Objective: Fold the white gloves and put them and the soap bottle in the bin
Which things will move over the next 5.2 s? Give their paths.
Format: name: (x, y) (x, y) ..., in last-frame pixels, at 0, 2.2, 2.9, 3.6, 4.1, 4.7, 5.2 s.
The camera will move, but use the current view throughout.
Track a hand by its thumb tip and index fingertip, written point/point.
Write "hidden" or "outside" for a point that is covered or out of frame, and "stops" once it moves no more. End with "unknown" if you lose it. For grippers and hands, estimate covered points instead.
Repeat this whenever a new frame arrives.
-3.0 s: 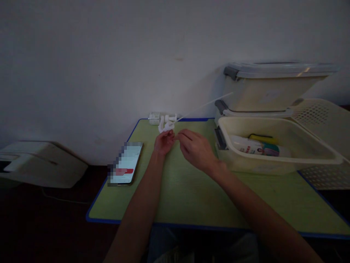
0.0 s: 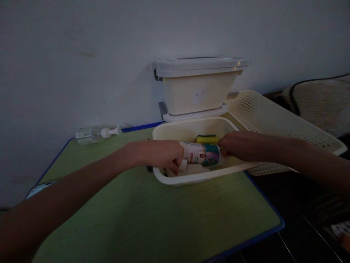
white spray trigger head with tube: (178, 167) (183, 173) stops
left hand: (178, 172)/(173, 171) (180, 167)/(180, 171) (180, 166)/(181, 170) stops
right hand: (228, 150)/(227, 158) (217, 136)/(212, 140) (218, 140)/(210, 141) (227, 143)/(211, 144) unknown

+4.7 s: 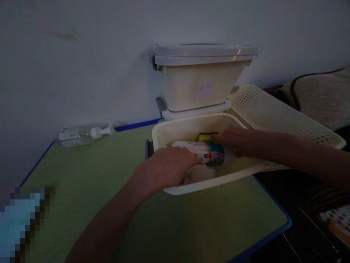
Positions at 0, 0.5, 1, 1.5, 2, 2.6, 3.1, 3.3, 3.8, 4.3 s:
white spray trigger head with tube: (187, 178) (187, 177) (187, 177) (188, 176) (187, 176) (187, 176) (186, 175) (183, 174) (177, 171) (177, 171)
left hand: (184, 169)/(188, 171) (184, 171)/(187, 171) (184, 171)/(187, 171) (183, 170)/(188, 170) (184, 171)/(188, 171) (184, 171)/(187, 171) (183, 168)/(188, 172) (183, 161)/(186, 170) (160, 156)/(165, 143) (162, 160)/(166, 146)
right hand: (233, 146)/(212, 143) (226, 146)/(208, 141) (225, 147)/(209, 142) (225, 149)/(208, 139) (229, 151)/(207, 142) (227, 149)/(206, 142) (229, 146)/(209, 144) (226, 148)/(212, 148) (246, 143)/(236, 124) (244, 144)/(232, 128)

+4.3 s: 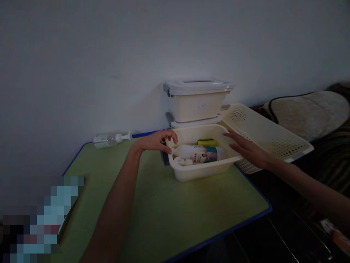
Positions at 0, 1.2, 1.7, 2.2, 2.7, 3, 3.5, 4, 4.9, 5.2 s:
clear soap bottle with white pump: (109, 140) (109, 140) (109, 140) (109, 140) (115, 139) (116, 141) (118, 146) (112, 146) (115, 146) (119, 146)
left hand: (173, 153)/(175, 145) (139, 159)/(141, 154) (139, 165)/(141, 166) (108, 148)/(109, 128) (114, 139)/(112, 135) (112, 151)/(114, 136) (115, 155)/(116, 140) (115, 154)/(112, 140) (116, 155)/(116, 140) (119, 156)/(120, 141)
right hand: (229, 144)/(222, 135) (139, 173)/(144, 176) (141, 177)/(143, 178) stops

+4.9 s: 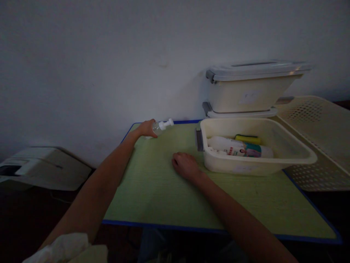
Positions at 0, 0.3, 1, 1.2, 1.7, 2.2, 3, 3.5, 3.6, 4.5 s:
clear soap bottle with white pump: (155, 129) (159, 130) (160, 128) (164, 128) (171, 131) (171, 134) (165, 132) (170, 136) stops
left hand: (156, 136)/(156, 124) (158, 138)/(159, 126) (164, 132)/(160, 124) (169, 133)/(164, 125) (176, 136)/(171, 126) (176, 138)/(170, 130) (154, 127)/(169, 127) (162, 134)/(176, 132) (163, 132)/(177, 130) (167, 136)/(174, 128)
right hand: (175, 159)/(174, 161) (174, 159)/(174, 161) (175, 159)/(174, 161) (174, 159)/(174, 161) (174, 159)/(174, 161) (175, 158)/(175, 161) (181, 141)/(179, 144) (175, 142)/(170, 145) (176, 144)/(173, 143) (175, 146)/(180, 145)

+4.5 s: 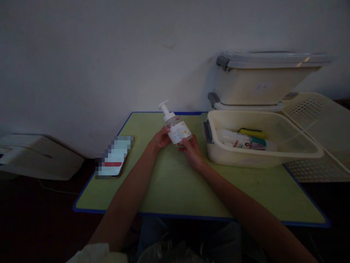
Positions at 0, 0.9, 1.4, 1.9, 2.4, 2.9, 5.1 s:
clear soap bottle with white pump: (177, 129) (195, 137) (293, 103) (286, 94) (264, 116) (257, 121) (254, 141)
left hand: (173, 127)/(179, 119) (180, 130)/(192, 125) (244, 105)/(221, 89) (279, 104)/(264, 81) (261, 130)/(248, 108) (256, 135)/(245, 112) (248, 149)/(247, 141)
right hand: (182, 137)/(185, 136) (200, 146)/(198, 143) (289, 121)/(261, 121) (275, 132)/(273, 124) (310, 127)/(306, 128) (303, 124)/(292, 129) (275, 133)/(270, 131)

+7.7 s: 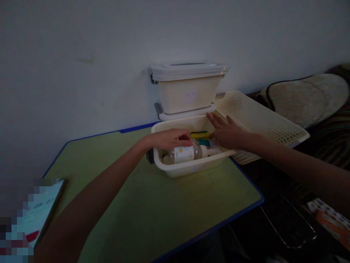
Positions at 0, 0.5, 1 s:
left hand: (193, 143)/(189, 145) (194, 140)/(186, 146) (187, 130)/(182, 137)
right hand: (216, 137)/(211, 138) (215, 136)/(207, 137) (219, 125)/(210, 125)

